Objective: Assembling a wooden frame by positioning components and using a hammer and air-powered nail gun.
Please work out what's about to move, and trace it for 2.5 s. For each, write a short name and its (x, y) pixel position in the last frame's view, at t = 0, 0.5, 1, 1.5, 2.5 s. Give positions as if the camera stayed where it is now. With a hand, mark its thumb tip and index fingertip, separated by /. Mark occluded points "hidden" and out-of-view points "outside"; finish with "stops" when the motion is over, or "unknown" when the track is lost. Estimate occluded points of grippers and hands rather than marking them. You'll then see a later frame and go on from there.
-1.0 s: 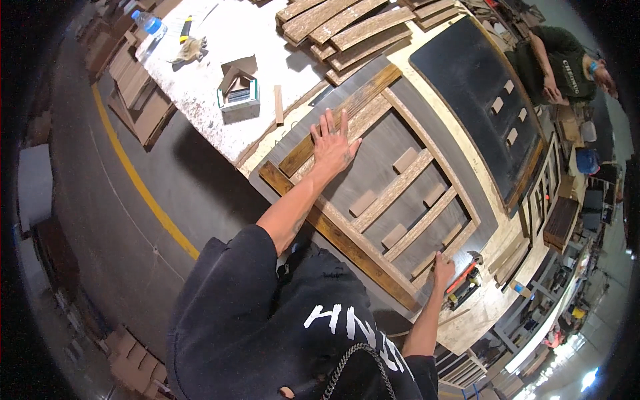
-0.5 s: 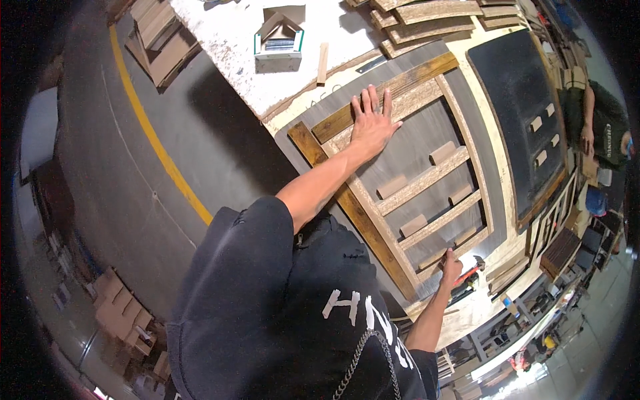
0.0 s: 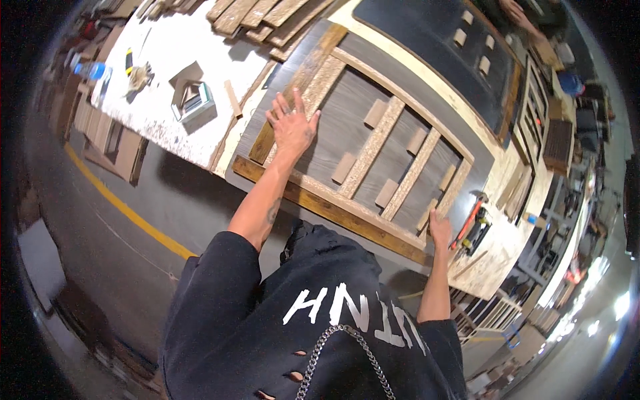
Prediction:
right hand: (432, 209)/(443, 221) (422, 217)/(430, 228) stops

